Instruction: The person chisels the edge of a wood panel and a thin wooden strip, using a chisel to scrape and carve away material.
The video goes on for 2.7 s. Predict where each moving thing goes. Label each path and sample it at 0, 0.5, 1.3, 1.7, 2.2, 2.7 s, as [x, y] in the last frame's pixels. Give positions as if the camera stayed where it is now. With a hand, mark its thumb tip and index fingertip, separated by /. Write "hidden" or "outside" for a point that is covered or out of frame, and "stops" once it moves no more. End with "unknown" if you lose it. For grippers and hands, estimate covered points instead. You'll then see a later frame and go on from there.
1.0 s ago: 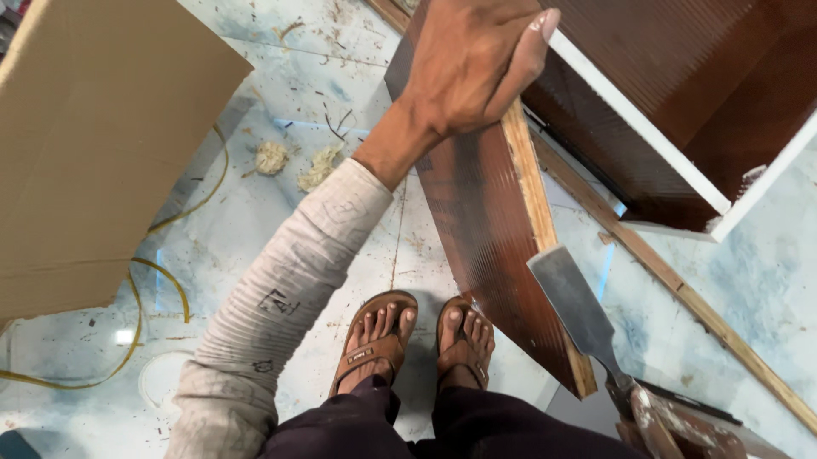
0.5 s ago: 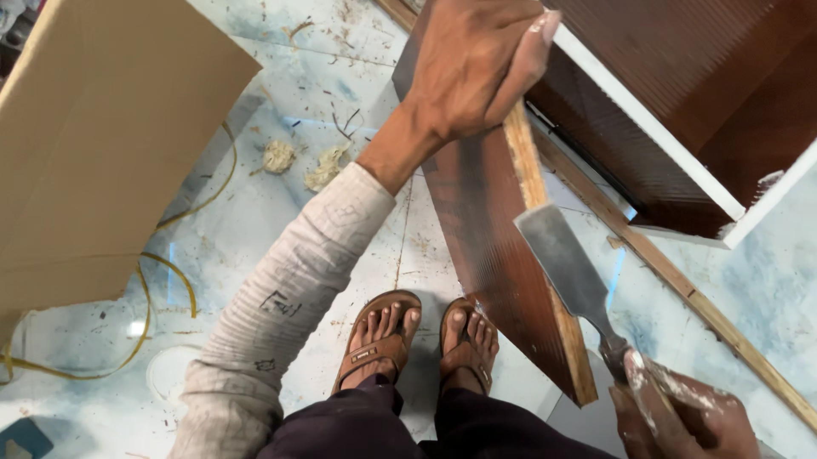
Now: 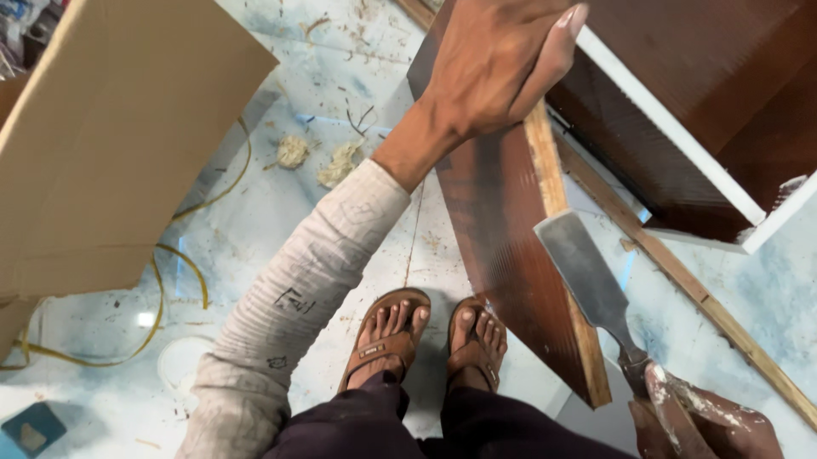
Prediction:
wood-handled steel chisel: [631, 353] [612, 324] [618, 316] [611, 283] [653, 260] [602, 273]
left hand: [562, 20]/[551, 42] [562, 30]/[540, 57] [569, 38]/[539, 67] [566, 27]/[544, 59] [571, 68]/[532, 69] [599, 256]/[541, 173]
right hand: [626, 396]/[630, 363] [620, 382]/[626, 349] [632, 351]/[632, 324] [617, 340]/[626, 311] [663, 321]/[662, 281] [592, 333]/[616, 286]

